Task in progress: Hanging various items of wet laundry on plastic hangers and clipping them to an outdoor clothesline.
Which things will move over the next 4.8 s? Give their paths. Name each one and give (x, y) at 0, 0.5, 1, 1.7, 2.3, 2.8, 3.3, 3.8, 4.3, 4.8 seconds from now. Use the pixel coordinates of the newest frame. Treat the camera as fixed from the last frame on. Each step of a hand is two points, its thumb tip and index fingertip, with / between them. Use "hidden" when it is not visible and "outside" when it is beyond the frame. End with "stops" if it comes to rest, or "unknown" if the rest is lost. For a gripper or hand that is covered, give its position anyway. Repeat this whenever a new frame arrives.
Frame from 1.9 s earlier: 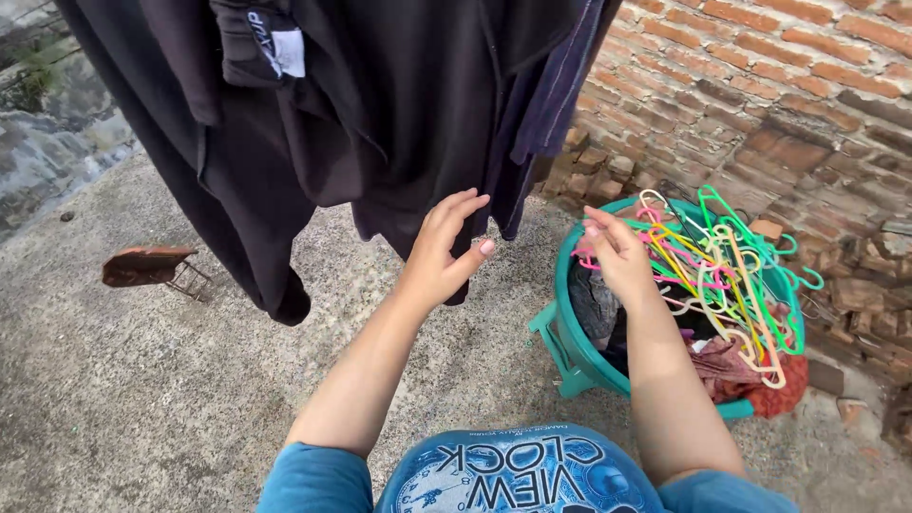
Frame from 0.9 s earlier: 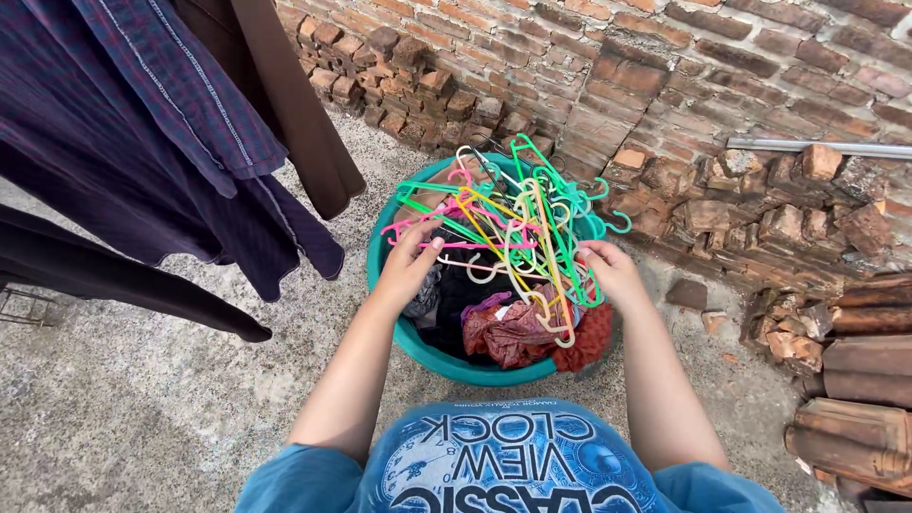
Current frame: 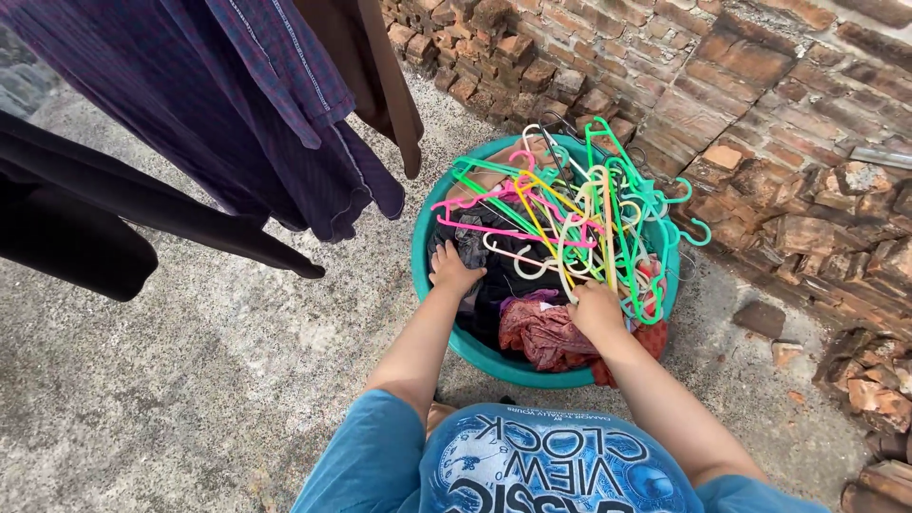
black and gray patterned shorts: (467, 259) (457, 259) (447, 278) (399, 268) (409, 212) (459, 276) (427, 300) (367, 427) (278, 492) (271, 478)
cream plastic hanger: (596, 235) (598, 240) (590, 236) (581, 235) (587, 196) (540, 353) (490, 271) (381, 304) (355, 300) (370, 333)
left hand: (487, 267)/(450, 235) (452, 272)/(425, 242) (417, 275)/(421, 261) (349, 261)/(364, 247) (332, 212)/(349, 163) (396, 205)/(411, 193) (361, 268)/(331, 229) (324, 356)/(326, 345) (212, 431)/(202, 418) (206, 429)/(204, 422)
right hand: (571, 302)/(576, 292) (582, 292)/(582, 283) (580, 290)/(575, 278) (575, 286)/(573, 274) (598, 251)/(598, 252) (510, 273)/(488, 261) (466, 291)/(456, 275) (375, 368)/(372, 350) (349, 396)/(358, 373) (356, 410)/(360, 379)

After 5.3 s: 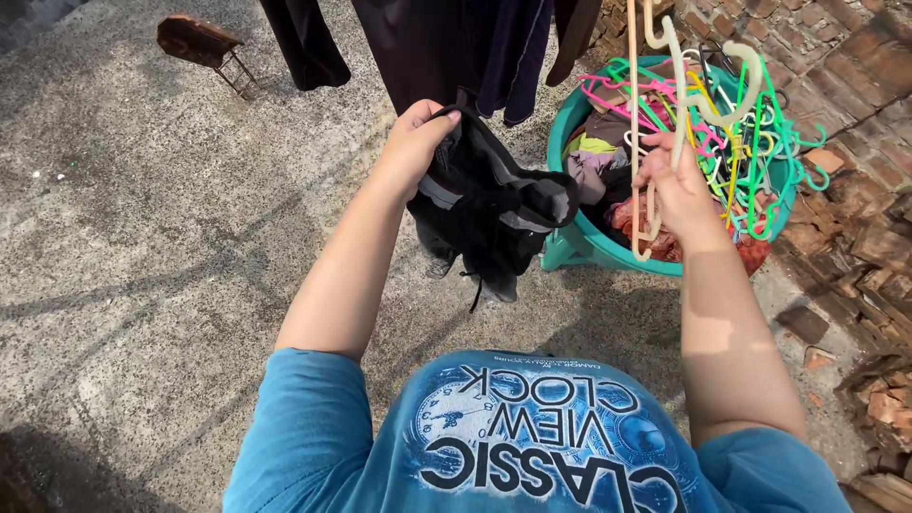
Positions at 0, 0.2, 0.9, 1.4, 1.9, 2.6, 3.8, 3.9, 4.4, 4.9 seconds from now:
black and gray patterned shorts: (484, 207) (492, 206) (481, 222) (500, 200) (493, 201) (477, 166) (645, 155) (652, 161) (658, 172) (640, 159)
cream plastic hanger: (663, 128) (610, 128) (530, 181) (546, 173) (528, 160) (513, 127) (678, 140) (686, 138) (693, 151) (709, 159)
left hand: (456, 115)/(451, 124) (509, 132)/(499, 137) (430, 118)/(421, 118) (439, 171)/(439, 149) (551, 289)/(549, 269) (471, 151)/(461, 136) (634, 127)/(634, 114) (642, 133)/(642, 120) (662, 98)/(653, 57) (674, 161)/(691, 136)
right hand: (645, 158)/(645, 143) (655, 143)/(653, 127) (556, 187)/(569, 197) (550, 157)/(558, 181) (536, 151)/(534, 169) (527, 145)/(527, 160) (682, 155)/(678, 156) (694, 154)/(686, 158) stops

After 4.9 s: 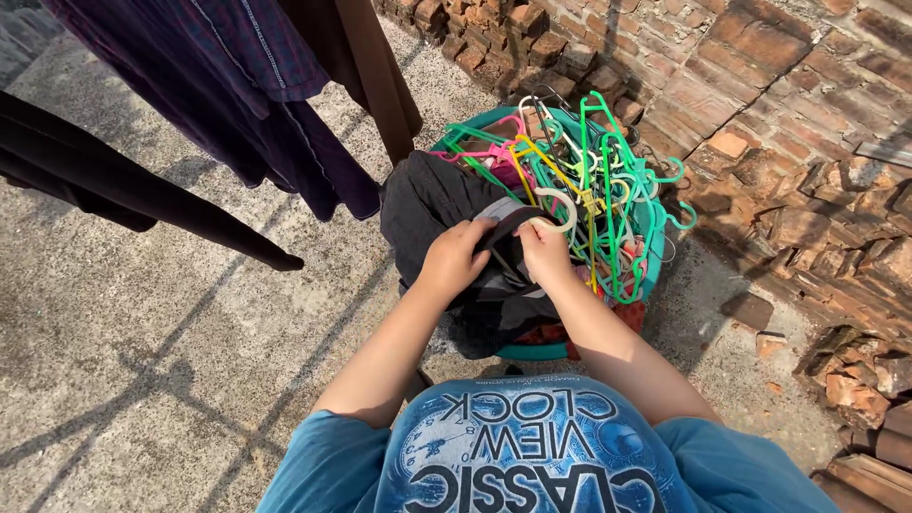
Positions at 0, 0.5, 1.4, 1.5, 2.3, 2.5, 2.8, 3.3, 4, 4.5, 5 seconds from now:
black and gray patterned shorts: (456, 249) (447, 243) (479, 234) (482, 237) (471, 247) (471, 240) (475, 245) (471, 240) (472, 243) (472, 239) (476, 235)
cream plastic hanger: (539, 221) (547, 219) (553, 190) (555, 193) (569, 208) (569, 207) (572, 207) (566, 205) (565, 204) (569, 193) (577, 190)
teal clothespin: hidden hidden hidden hidden hidden hidden hidden hidden (668, 227) (541, 216) (529, 219)
left hand: (483, 253)/(490, 225) (508, 303)/(499, 259) (519, 226)/(513, 207) (521, 226)/(514, 215) (531, 245)/(522, 223) (523, 239)/(519, 230) stops
right hand: (522, 224)/(517, 232) (528, 225)/(524, 234) (646, 225)/(650, 224) (641, 228)/(647, 227) (643, 232)/(649, 232) (640, 234)/(647, 232) (640, 229)/(645, 225) (646, 227)/(640, 217) (653, 225)/(659, 223) (558, 218)/(560, 209) (540, 222)/(534, 215)

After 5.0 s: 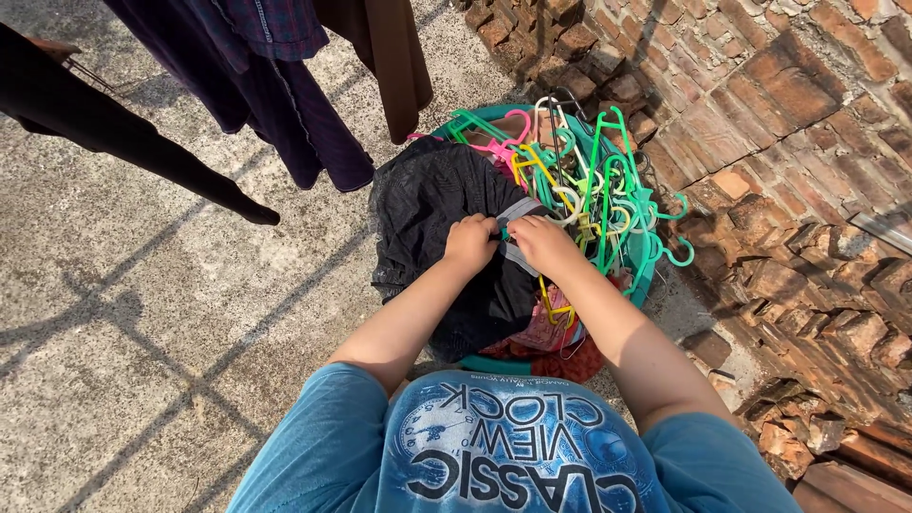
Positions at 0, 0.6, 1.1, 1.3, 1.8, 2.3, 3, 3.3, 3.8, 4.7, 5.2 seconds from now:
black and gray patterned shorts: (449, 235) (452, 241) (409, 292) (315, 381) outside outside hidden hidden hidden outside outside
cream plastic hanger: (561, 211) (558, 217) (484, 215) (405, 253) (67, 335) outside hidden hidden hidden hidden hidden
teal clothespin: (504, 232) (497, 233) (443, 260) (388, 317) (117, 407) outside hidden hidden hidden hidden hidden
left hand: (492, 245)/(493, 233) (494, 244)/(487, 231) (409, 257)/(401, 224) (304, 283)/(274, 236) (7, 409)/outside outside outside outside outside outside (272, 328)/(310, 316)
right hand: (515, 238)/(511, 229) (507, 267)/(547, 243) (488, 259)/(485, 231) (443, 285)/(424, 259) (213, 368)/(218, 327) outside unknown

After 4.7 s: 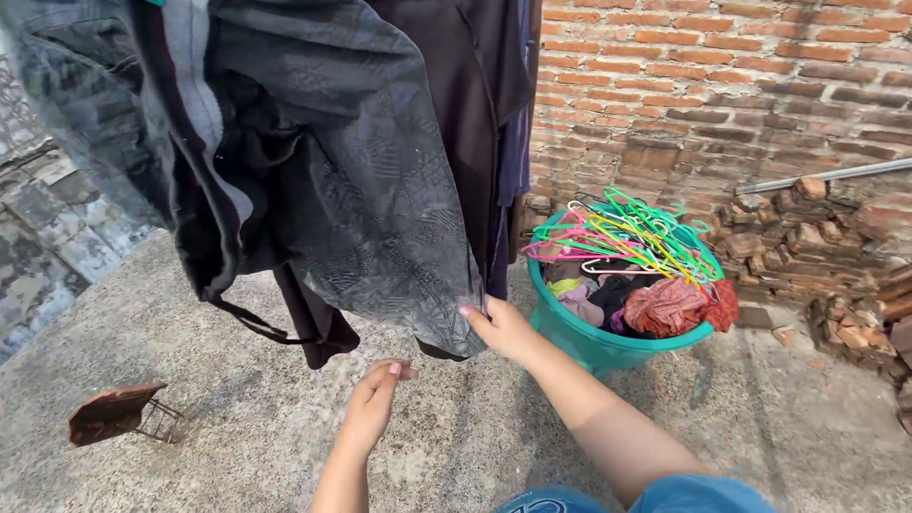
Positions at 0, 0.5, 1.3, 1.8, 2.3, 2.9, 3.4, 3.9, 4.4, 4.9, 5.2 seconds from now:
black and gray patterned shorts: (278, 164) (570, 267) stops
black garment: (616, 292) (616, 292) (616, 292) (616, 292) (616, 292) (636, 297) (635, 286) (641, 263) (634, 235) (609, 225) (631, 220)
left hand: (399, 368)/(412, 372) (616, 324)/(619, 315) (647, 274)/(646, 267) (627, 247)/(624, 246) (610, 307)/(598, 308) (621, 330)/(599, 320) (598, 315)/(588, 322) (601, 280)/(595, 281) (587, 257)/(586, 243) (553, 235)/(553, 210) (589, 232)/(580, 209)
right hand: (465, 309)/(466, 302) (697, 307)/(682, 302) (795, 283)/(778, 281) (760, 247)/(748, 247) (714, 247)/(704, 249) (704, 245)/(693, 249) (696, 253)/(687, 256) (669, 299)/(662, 291) (660, 295)/(643, 272) (660, 298)/(652, 286) (651, 286)/(640, 283)

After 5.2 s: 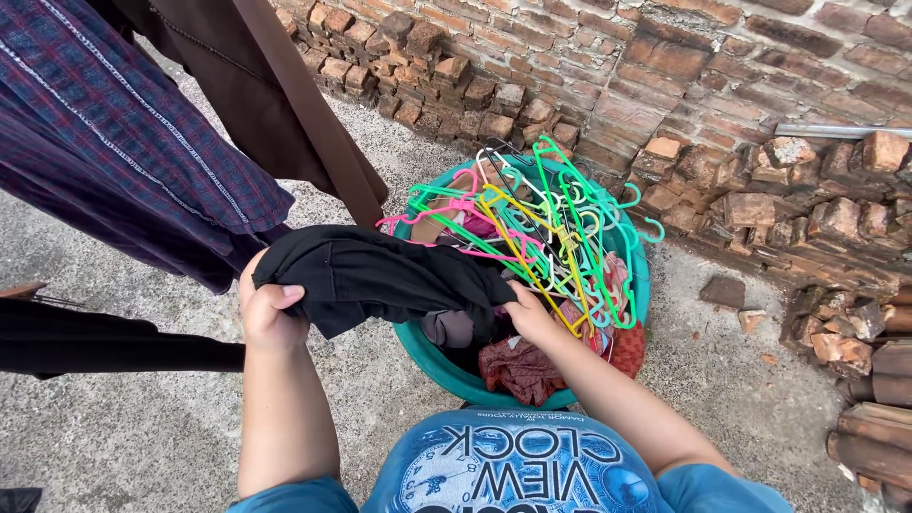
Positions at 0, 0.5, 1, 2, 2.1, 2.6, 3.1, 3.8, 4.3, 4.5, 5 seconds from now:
black garment: (378, 278) (426, 255) (395, 223) (448, 261) (447, 263) (444, 260) (477, 370) stops
dark brown cloth: hidden (519, 314) (519, 314) hidden hidden hidden hidden (461, 316) (425, 303) (449, 309) (499, 410)
left hand: (284, 299)/(306, 241) (348, 286)/(358, 246) (304, 274)/(303, 224) (458, 294)/(433, 280) (459, 296)/(435, 285) (455, 299)/(437, 294) (481, 328)/(482, 303) (486, 321)/(484, 313) (451, 317)/(452, 282) (462, 363)/(446, 293) (437, 316)/(443, 311)
right hand: (502, 298)/(493, 289) (533, 250)/(521, 239) (513, 229)/(498, 172) (537, 320)/(539, 296) (532, 327)/(537, 303) (523, 338)/(537, 331) (524, 342)/(531, 324) (468, 301)/(455, 286) (474, 292)/(461, 267) (478, 262)/(463, 249) (532, 330)/(505, 318)

